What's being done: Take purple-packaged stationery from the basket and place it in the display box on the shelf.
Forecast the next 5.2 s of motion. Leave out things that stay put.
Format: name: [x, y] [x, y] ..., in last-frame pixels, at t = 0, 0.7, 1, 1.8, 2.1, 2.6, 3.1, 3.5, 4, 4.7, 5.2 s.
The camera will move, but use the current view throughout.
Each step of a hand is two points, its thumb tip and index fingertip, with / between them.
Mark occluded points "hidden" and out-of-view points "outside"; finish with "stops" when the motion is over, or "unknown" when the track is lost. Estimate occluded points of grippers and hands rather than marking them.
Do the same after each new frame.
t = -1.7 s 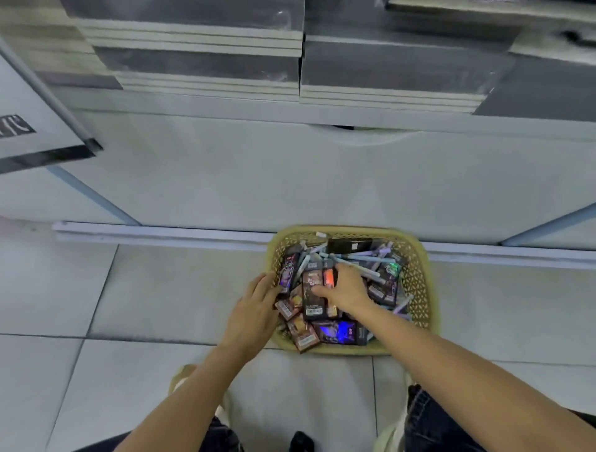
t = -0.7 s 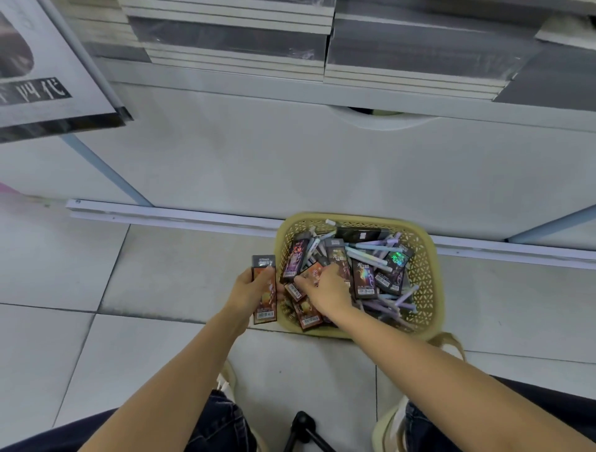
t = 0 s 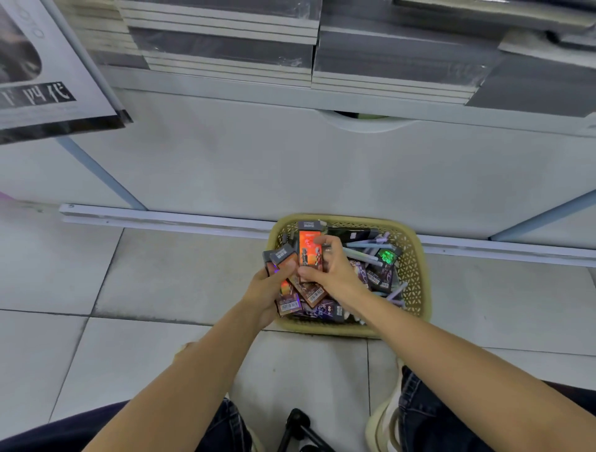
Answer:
orange holographic lead pack: [282, 287] [260, 199] [258, 122] outside outside outside outside outside outside outside outside
orange holographic lead pack: [300, 278] [279, 214] [287, 90] hidden hidden hidden hidden hidden hidden hidden hidden
orange holographic lead pack: [310, 247] [303, 177] [383, 49] hidden hidden hidden hidden hidden hidden hidden hidden
left hand: [296, 263]/[301, 263] [300, 191]/[301, 187] [333, 94]/[329, 85] unknown
right hand: [298, 272]/[312, 245] [302, 196]/[295, 180] [353, 26]/outside unknown

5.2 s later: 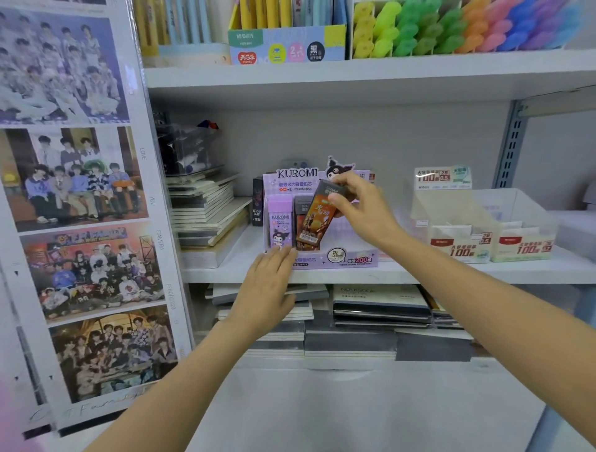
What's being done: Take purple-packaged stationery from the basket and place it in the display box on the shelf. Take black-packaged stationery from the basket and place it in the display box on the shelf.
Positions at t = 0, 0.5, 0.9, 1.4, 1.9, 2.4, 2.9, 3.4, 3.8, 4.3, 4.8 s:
orange holographic lead pack: [319, 216] [309, 226] stops
left hand: [296, 288]/[296, 244] [292, 290]/[297, 250] [292, 291]/[296, 252] outside outside outside outside outside outside outside outside
right hand: [332, 194]/[330, 188] [310, 209]/[305, 197] [317, 218]/[310, 201] [320, 439]/[317, 438] outside outside outside outside outside outside [318, 437]/[314, 423]

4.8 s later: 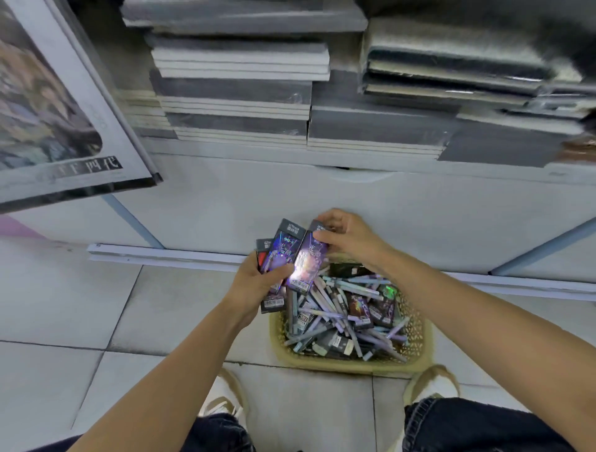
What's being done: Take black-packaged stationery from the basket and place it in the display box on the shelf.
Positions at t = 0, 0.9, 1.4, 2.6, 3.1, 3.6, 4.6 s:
black holographic lead pack: [270, 284] hidden hidden hidden hidden hidden outside
purple holographic lead pack: [282, 252] outside outside outside outside outside hidden
purple holographic lead pack: [309, 256] hidden outside outside outside outside outside
left hand: [292, 269]/[286, 258] outside outside outside outside outside outside

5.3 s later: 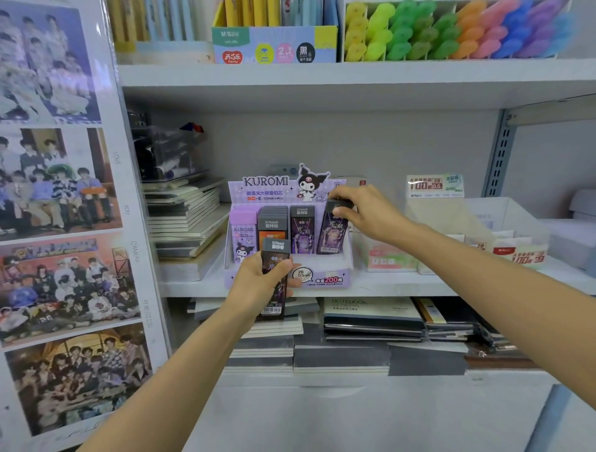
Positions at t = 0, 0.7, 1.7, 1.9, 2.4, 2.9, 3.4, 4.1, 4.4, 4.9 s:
black holographic lead pack: [274, 278] [274, 277] [329, 201] [319, 218] [306, 230] [306, 231] [302, 234] hidden hidden hidden
left hand: [289, 259]/[292, 259] [290, 259]/[292, 258] [283, 267]/[283, 244] [291, 294]/[294, 265] [292, 300]/[295, 263] [290, 302]/[294, 264] [287, 309]/[292, 268] outside outside outside
right hand: [334, 208]/[329, 201] [326, 216]/[321, 203] [344, 180]/[341, 175] [334, 200]/[329, 194] [308, 207]/[302, 197] [305, 212]/[299, 198] [309, 229]/[305, 206] outside outside outside

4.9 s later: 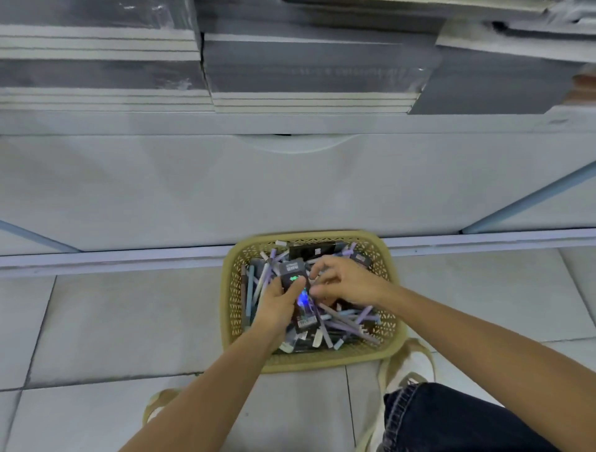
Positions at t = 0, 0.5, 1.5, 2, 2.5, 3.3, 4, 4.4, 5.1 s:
black holographic lead pack: [300, 294] [271, 293] [288, 311] [289, 326] [274, 289] [196, 261] hidden hidden hidden
purple holographic lead pack: hidden hidden [301, 294] [294, 293] [287, 289] [159, 188] hidden hidden hidden
black holographic lead pack: hidden hidden [355, 272] [349, 274] [344, 258] [285, 161] hidden hidden hidden
black holographic lead pack: hidden hidden hidden hidden [345, 294] [212, 186] hidden hidden hidden
left hand: [303, 278]/[306, 277] [278, 276]/[279, 278] [309, 292]/[300, 279] [303, 292]/[301, 285] [296, 287]/[295, 278] [236, 169]/[262, 188] unknown
right hand: [311, 290]/[311, 279] [329, 249]/[325, 243] [354, 275]/[362, 254] [342, 277]/[364, 252] [343, 252]/[339, 249] [291, 88]/[286, 49] unknown

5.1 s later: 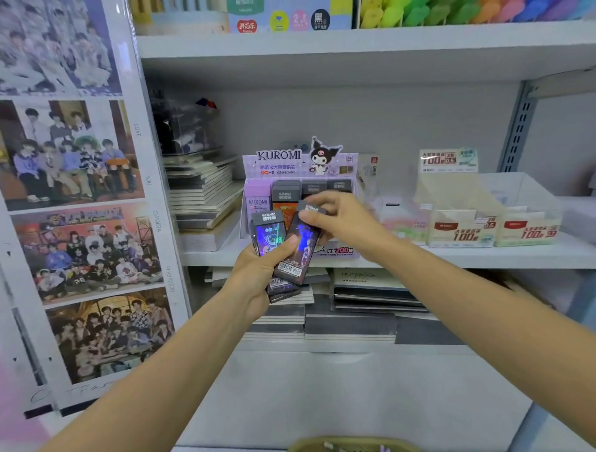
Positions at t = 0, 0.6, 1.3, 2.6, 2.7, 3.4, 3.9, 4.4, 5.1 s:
black holographic lead pack: [277, 284] [255, 254] [252, 254] [289, 246] [289, 245] [293, 246] [298, 244] [349, 197] [317, 212]
purple holographic lead pack: [271, 242] [282, 243] [279, 244] [349, 202] [348, 202] [344, 203] [342, 206] [343, 210] [344, 216]
black holographic lead pack: [300, 242] [331, 191] [316, 209] [316, 206] [316, 206] [316, 206] [316, 206] [316, 206] hidden
left hand: [299, 241]/[297, 234] [282, 238]/[279, 232] [279, 237]/[274, 232] [299, 232]/[298, 226] [300, 232]/[297, 227] [306, 236]/[300, 231] [312, 233]/[306, 228] [312, 237]/[307, 225] [297, 279]/[300, 239]
right hand: [299, 212]/[303, 204] [345, 167]/[336, 158] [317, 188]/[309, 175] [350, 184]/[347, 173] [347, 184]/[344, 174] [339, 184]/[337, 171] [345, 186]/[341, 170] [360, 172]/[355, 168] [317, 192]/[313, 183]

